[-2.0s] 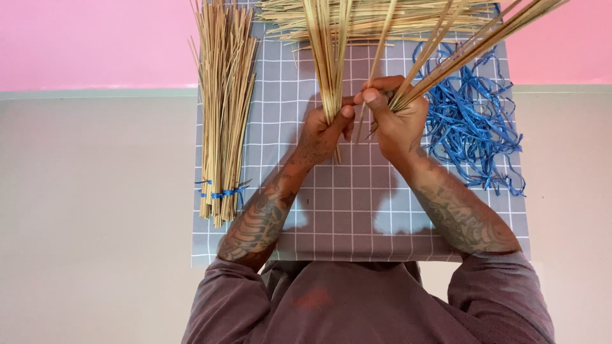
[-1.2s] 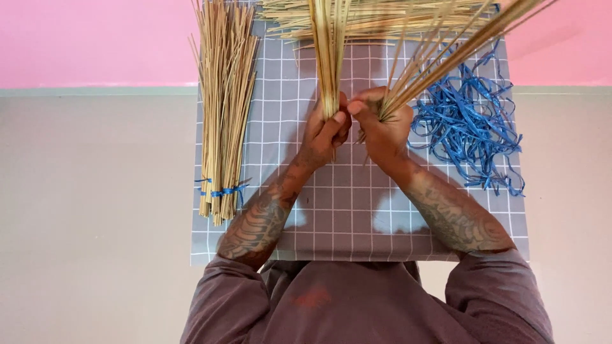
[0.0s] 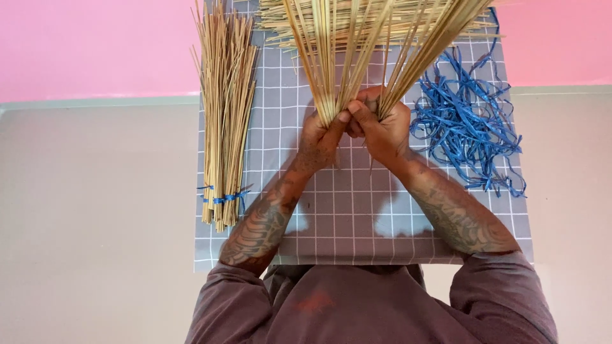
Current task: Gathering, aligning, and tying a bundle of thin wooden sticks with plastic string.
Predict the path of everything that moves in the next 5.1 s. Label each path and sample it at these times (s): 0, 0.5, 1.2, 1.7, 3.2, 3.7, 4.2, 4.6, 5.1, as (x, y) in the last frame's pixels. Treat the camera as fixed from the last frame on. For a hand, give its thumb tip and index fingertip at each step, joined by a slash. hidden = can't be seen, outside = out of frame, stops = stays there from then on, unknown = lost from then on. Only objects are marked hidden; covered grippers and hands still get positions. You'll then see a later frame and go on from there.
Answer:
bunch of thin wooden sticks: (333, 50) (331, 51) (323, 52) (324, 53) (329, 55) (323, 57) (316, 57) (333, 57) (339, 57)
bundle of thin wooden sticks: (432, 48) (433, 49) (448, 55) (469, 58) (453, 53) (463, 56) (489, 72) (451, 58) (477, 66)
left hand: (347, 114)/(357, 121) (349, 115)/(359, 118) (349, 111)/(356, 111) (352, 113)/(360, 108) (346, 112)/(356, 112) (347, 110)/(355, 109) (336, 105)/(347, 107) (350, 114)/(359, 116) (351, 117)/(360, 118)
right hand: (354, 103)/(352, 104) (355, 102)/(354, 101) (376, 94)/(372, 100) (357, 100)/(361, 100) (360, 91)/(365, 94) (363, 91)/(366, 91) (391, 87)/(379, 95) (355, 99)/(358, 98) (360, 98)/(365, 96)

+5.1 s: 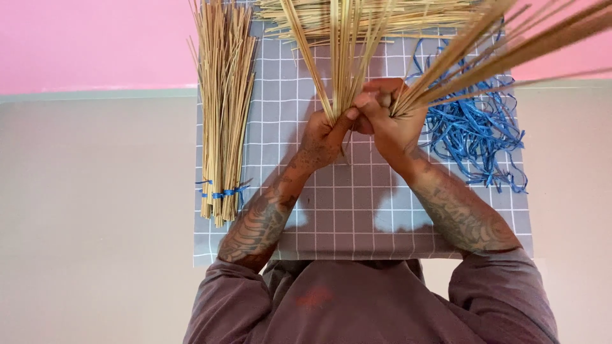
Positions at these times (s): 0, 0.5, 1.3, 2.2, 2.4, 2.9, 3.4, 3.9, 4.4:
bundle of thin wooden sticks: (483, 59) (482, 52) (466, 50) (476, 51) (481, 51) (486, 56) (508, 71) (464, 48) (493, 61)
left hand: (352, 112)/(362, 113) (352, 104)/(366, 105) (347, 108)/(363, 117) (351, 110)/(367, 111) (352, 111)/(367, 114) (349, 114)/(368, 102) (351, 112)/(368, 106) (353, 111)/(365, 120) (353, 108)/(371, 107)
right hand: (362, 92)/(366, 90) (374, 84)/(376, 82) (361, 92)/(373, 92) (371, 87)/(375, 89) (370, 88)/(379, 85) (379, 87)/(378, 83) (419, 80)/(410, 85) (354, 95)/(361, 93) (399, 84)/(390, 93)

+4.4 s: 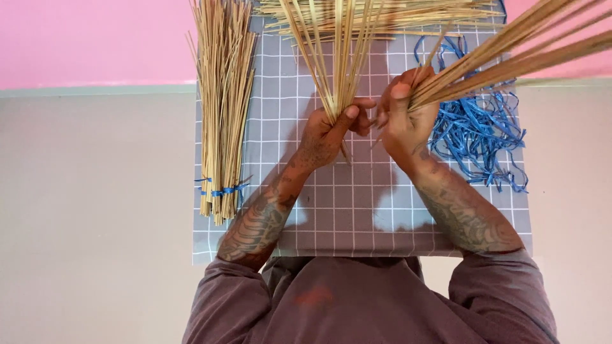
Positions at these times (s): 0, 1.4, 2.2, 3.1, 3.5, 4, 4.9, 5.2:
bunch of thin wooden sticks: (338, 50) (332, 50) (319, 51) (322, 51) (338, 50) (340, 51) (341, 50) (345, 49)
bundle of thin wooden sticks: (497, 59) (459, 46) (490, 57) (464, 51) (472, 50) (490, 58) (455, 47) (479, 46)
left hand: (354, 106)/(372, 105) (353, 110)/(368, 111) (339, 101)/(357, 99) (342, 103)/(358, 104) (353, 109)/(366, 135) (354, 107)/(371, 113) (350, 110)/(365, 116) (356, 111)/(376, 114)
right hand: (402, 82)/(393, 91) (384, 82)/(383, 84) (407, 84)/(403, 83) (357, 91)/(363, 92) (357, 97)/(361, 99) (392, 80)/(386, 84) (370, 84)/(372, 87) (405, 71)/(400, 78)

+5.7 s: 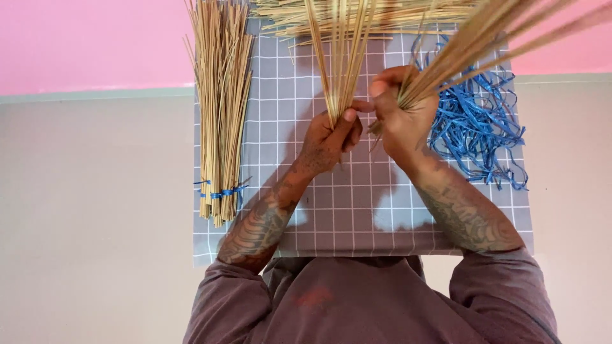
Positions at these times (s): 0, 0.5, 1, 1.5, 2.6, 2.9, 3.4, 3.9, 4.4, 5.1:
bunch of thin wooden sticks: (340, 50) (340, 50) (332, 50) (326, 51) (334, 52) (341, 52) (322, 52) (334, 55) (326, 54) (307, 54)
bundle of thin wooden sticks: (464, 48) (447, 48) (449, 49) (456, 52) (471, 54) (448, 51) (466, 49) (470, 58) (456, 51) (452, 50)
left hand: (350, 111)/(370, 111) (347, 106)/(355, 139) (346, 108)/(358, 123) (350, 108)/(361, 125) (346, 109)/(365, 111) (349, 111)/(354, 145) (346, 107)/(363, 95) (355, 109)/(368, 88) (351, 112)/(366, 107) (343, 106)/(362, 103)
right hand: (376, 82)/(381, 83) (352, 92)/(361, 94) (362, 89)/(360, 92) (358, 90)/(355, 85) (392, 84)/(385, 88) (353, 97)/(359, 94) (386, 80)/(375, 89) (372, 88)/(365, 98) (355, 92)/(362, 93) (364, 91)/(365, 95)

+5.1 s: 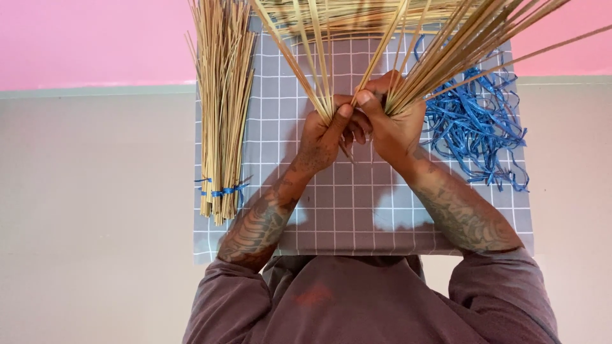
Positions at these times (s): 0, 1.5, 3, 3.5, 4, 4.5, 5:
bundle of thin wooden sticks: (457, 50) (463, 45) (490, 33) (535, 12) (516, 13) (445, 20) (403, 51)
left hand: (346, 106)/(365, 102) (332, 94)/(342, 90) unknown
right hand: (368, 90)/(368, 95) (388, 82)/(382, 92) (379, 88)/(388, 116) (385, 82)/(394, 107) (383, 83)/(391, 108) (358, 101)/(367, 129) (369, 130)/(378, 138)

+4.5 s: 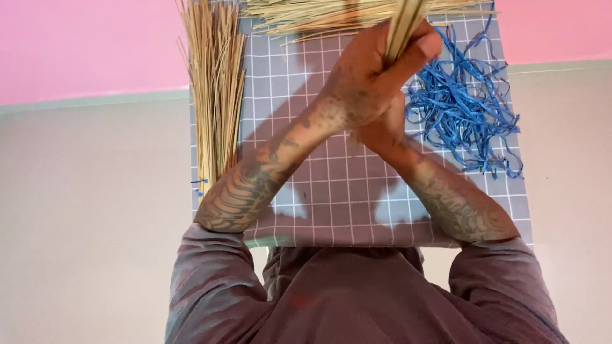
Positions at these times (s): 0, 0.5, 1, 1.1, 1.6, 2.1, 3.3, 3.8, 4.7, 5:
bundle of thin wooden sticks: (404, 29) (372, 59) (362, 63) (364, 66) (357, 75) (341, 77) (341, 73) (314, 71) (323, 79) (248, 83)
blue plastic string: hidden hidden hidden hidden (396, 75) (396, 75) (396, 75) (389, 75) (465, 47) (393, 155)
left hand: (437, 48)/(426, 65) (405, 87)/(365, 109) (395, 93)/(381, 93) (391, 94)/(371, 104) (378, 106)/(353, 129) (357, 108)/(341, 140) (353, 133)/(330, 154) (343, 130)/(325, 154) (342, 128)/(326, 152) (312, 109)/(331, 139)
right hand: (335, 108)/(348, 134) (353, 134)/(363, 140) (354, 162)/(362, 157) (357, 166)/(364, 159) (340, 153)/(341, 135) (348, 147)/(340, 122) (424, 76)/(432, 68) (387, 68)/(392, 65) (485, 17)/(485, 27) (383, 113)/(380, 109)

